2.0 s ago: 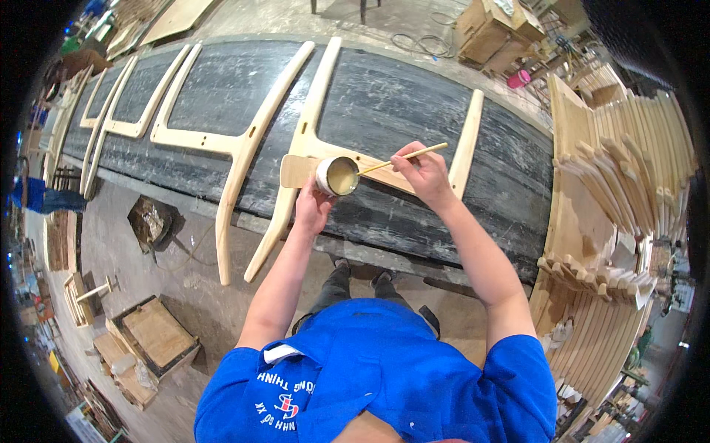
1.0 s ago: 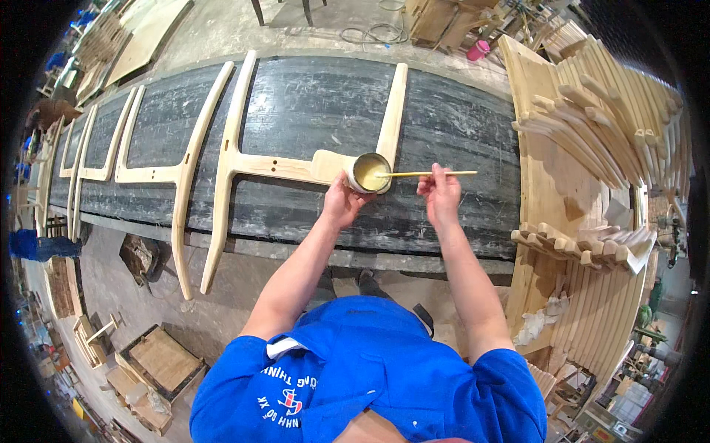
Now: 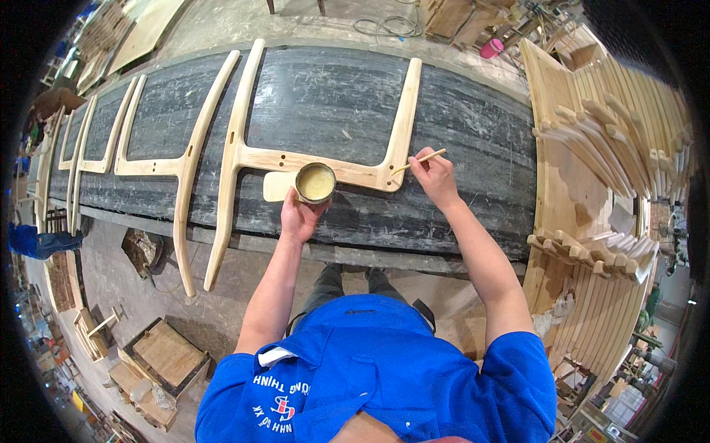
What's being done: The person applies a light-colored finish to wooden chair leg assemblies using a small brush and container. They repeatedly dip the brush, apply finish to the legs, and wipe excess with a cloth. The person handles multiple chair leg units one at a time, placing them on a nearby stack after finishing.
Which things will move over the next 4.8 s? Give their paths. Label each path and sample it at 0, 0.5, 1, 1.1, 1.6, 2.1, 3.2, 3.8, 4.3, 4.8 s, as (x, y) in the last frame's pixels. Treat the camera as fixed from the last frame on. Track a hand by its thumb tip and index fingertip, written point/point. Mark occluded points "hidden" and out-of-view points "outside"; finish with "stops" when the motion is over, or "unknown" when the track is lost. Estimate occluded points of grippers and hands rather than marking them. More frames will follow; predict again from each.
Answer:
small finish cup with flat wooden handle: (315, 183) (310, 186) (315, 190) (315, 190) (328, 183) hidden hidden (257, 258) (244, 291) (271, 297)
thin wooden applicator brush: (419, 161) (406, 161) (416, 172) (421, 172) (590, 153) hidden hidden (663, 320) (576, 422) (568, 333)
left hand: (290, 186)/(310, 177) (290, 189)/(306, 179) (292, 191)/(310, 181) (290, 191)/(309, 182) (310, 178)/(331, 173) unknown
right hand: (412, 160)/(418, 162) (399, 160)/(407, 161) (415, 173)/(411, 172) (422, 172)/(418, 171) (620, 145)/(602, 142) unknown

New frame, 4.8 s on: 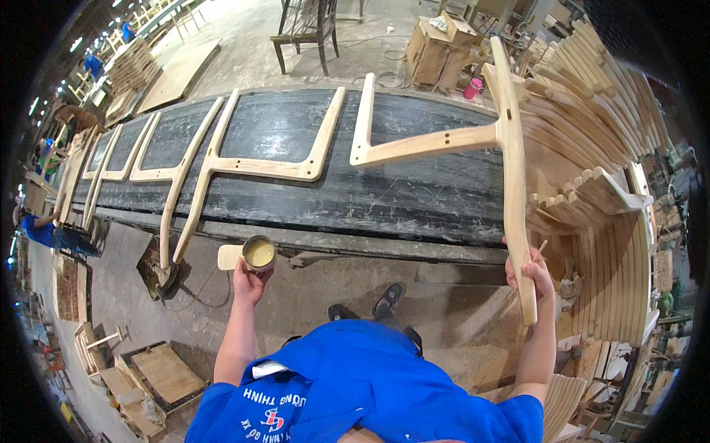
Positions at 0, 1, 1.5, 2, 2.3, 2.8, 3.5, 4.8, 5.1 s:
small finish cup with flat wooden handle: (259, 254) (363, 195) (354, 183) (352, 185) (319, 203) (312, 208) (319, 209) (436, 187) (432, 188)
thin wooden applicator brush: (540, 250) (400, 167) (401, 171) (406, 157) (387, 155) (381, 152) (370, 153) (474, 192) (485, 185)
h-shaped wooden chair leg assembly: (449, 140) (439, 185) stops
left hand: (242, 254)/(256, 246) (340, 190)/(354, 190) (332, 180)/(346, 179) (330, 182)/(345, 182) (300, 202)/(315, 197) (294, 209)/(309, 202) (299, 207)/(315, 202) (415, 180)/(428, 182) (412, 182)/(425, 184)
right hand: (519, 265)/(507, 245) (396, 166)/(396, 170) (407, 168)/(405, 166) (407, 150)/(407, 155) (380, 152)/(388, 157) (375, 151)/(382, 153) (364, 155)/(369, 154) (483, 187)/(478, 192) (492, 179)/(489, 183)

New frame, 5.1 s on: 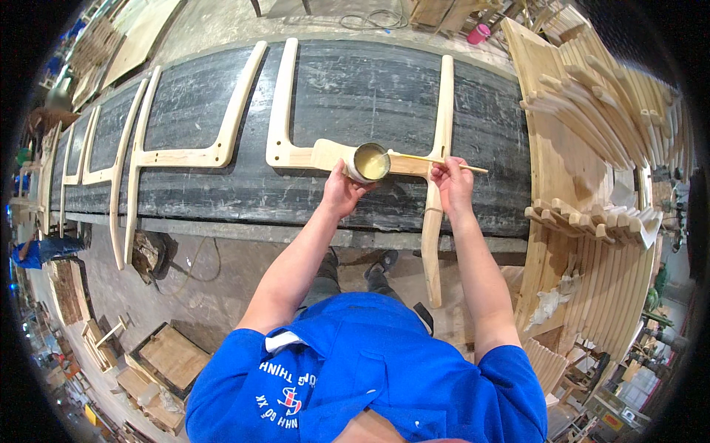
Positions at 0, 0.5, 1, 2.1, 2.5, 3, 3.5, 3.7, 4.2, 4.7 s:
small finish cup with flat wooden handle: (368, 163) (327, 178) (312, 184) (391, 175) (409, 168) (410, 163) (379, 188) (375, 194) (420, 224) (448, 222)
thin wooden applicator brush: (439, 162) (414, 154) (404, 145) (450, 171) (477, 181) (492, 155) (460, 145) (449, 150) (455, 142) (483, 170)
left hand: (340, 159)/(360, 157) (301, 180)/(319, 173) (287, 186)/(307, 177) (367, 168)/(384, 167) (386, 163)/(404, 161) (388, 157)/(405, 156) (356, 183)/(374, 179) (355, 188)/(372, 184) (403, 209)/(414, 212) (441, 216)/(445, 219)
right hand: (450, 155)/(447, 159) (408, 150)/(412, 155) (398, 143)/(405, 145) (449, 165)/(444, 170) (488, 179)/(485, 177) (496, 149)/(494, 155) (456, 142)/(461, 145) (447, 144)/(451, 147) (449, 144)/(456, 142) (484, 179)/(483, 177)

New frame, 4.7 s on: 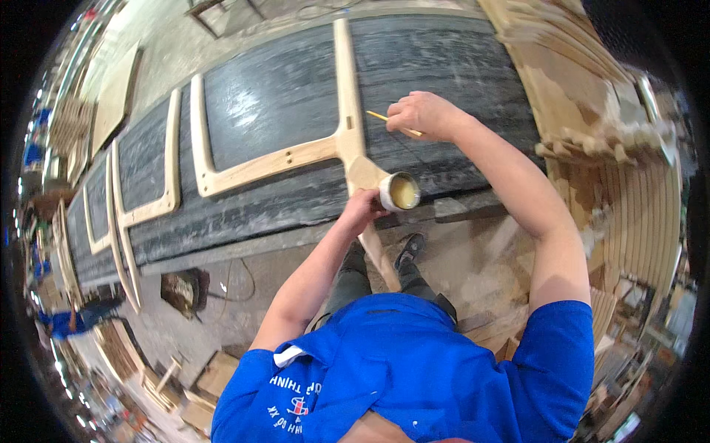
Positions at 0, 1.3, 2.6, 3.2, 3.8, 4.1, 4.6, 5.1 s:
small finish cup with flat wooden handle: (399, 193) (433, 163) stops
thin wooden applicator brush: (394, 123) hidden hidden hidden (391, 181) (393, 186) stops
large white cloth: (588, 244) (599, 213) (637, 226) (543, 184) (251, 214) (268, 193) (278, 192) (283, 189)
left hand: (381, 189)/(391, 190) (495, 206)/(491, 198) (492, 207)/(491, 205) (507, 215)/(489, 139) (245, 188)/(249, 190) (267, 161)/(272, 170) (278, 158)/(282, 165) (286, 159)/(283, 167)
right hand: (399, 133)/(397, 130) (626, 206)/(630, 207) (659, 217)/(661, 213) (562, 200)/(563, 183) (353, 192)/(352, 149) (357, 194)/(354, 155) (350, 198)/(347, 163) (353, 199)/(350, 164)

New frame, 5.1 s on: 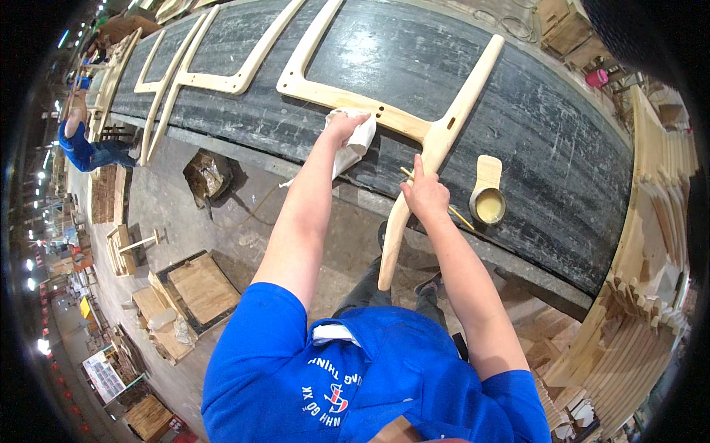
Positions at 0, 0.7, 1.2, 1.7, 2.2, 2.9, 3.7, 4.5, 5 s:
thin wooden applicator brush: (442, 203) (440, 202) (441, 202) (440, 203) (440, 198) (440, 202) (543, 311) hidden hidden
large white cloth: (351, 137) (338, 113) (340, 108) (333, 117) (327, 133) (336, 143) (522, 261) (621, 372) (629, 367)
left hand: (370, 114)/(361, 119) (344, 121)/(350, 97) (362, 113)/(354, 96) (356, 114)/(369, 100) (351, 134)/(366, 112) (351, 112)/(352, 111) (526, 278)/(508, 285) (629, 330)/(626, 342) (604, 275)/(614, 292)
right hand: (404, 186)/(421, 156) (403, 186)/(419, 155) (402, 185)/(418, 155) (401, 184)/(414, 158) (402, 183)/(414, 158) (402, 185)/(416, 157) (527, 339)/(541, 296) (629, 382)/(635, 379) (636, 373)/(642, 374)

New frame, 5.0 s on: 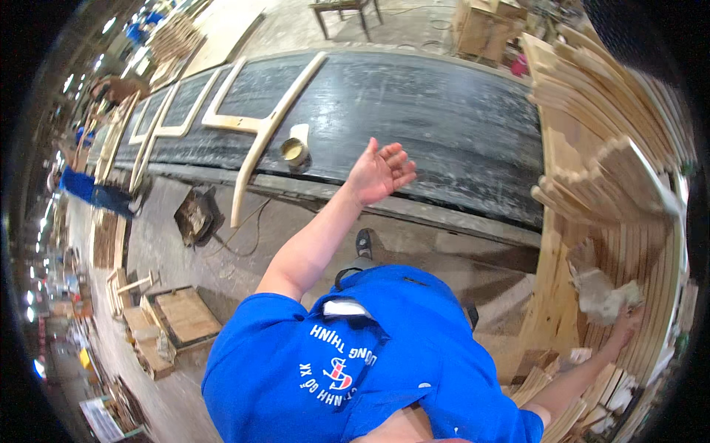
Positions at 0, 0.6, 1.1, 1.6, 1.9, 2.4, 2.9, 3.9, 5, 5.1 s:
small finish cup with flat wooden handle: (294, 151) (294, 151) (294, 151) (294, 151) (294, 151) (294, 151) (294, 151) (271, 145) (278, 139) (291, 133)
large white cloth: (606, 298) (559, 284) (579, 280) (602, 289) stops
small white cloth: (582, 261) (582, 261) (582, 261) (602, 250) (596, 254) (519, 226) (478, 199) (554, 218) (602, 286) (612, 279)
left hand: (368, 138)/(396, 147) (274, 110)/(283, 112) (383, 122)/(386, 141) (530, 192)/(531, 204) (559, 208)/(563, 222) (541, 199)/(542, 206) (511, 180)/(510, 179) (278, 127)/(265, 129) (285, 116)/(285, 120) (290, 111)/(291, 114)
right hand: (617, 296)/(632, 295) (566, 253)/(569, 258) (583, 272)/(589, 273) (610, 262)/(615, 260) (598, 265)/(604, 248) (549, 219)/(554, 220) (514, 195)/(521, 197) (558, 201)/(566, 207) (637, 286)/(639, 293) (645, 285)/(648, 293)

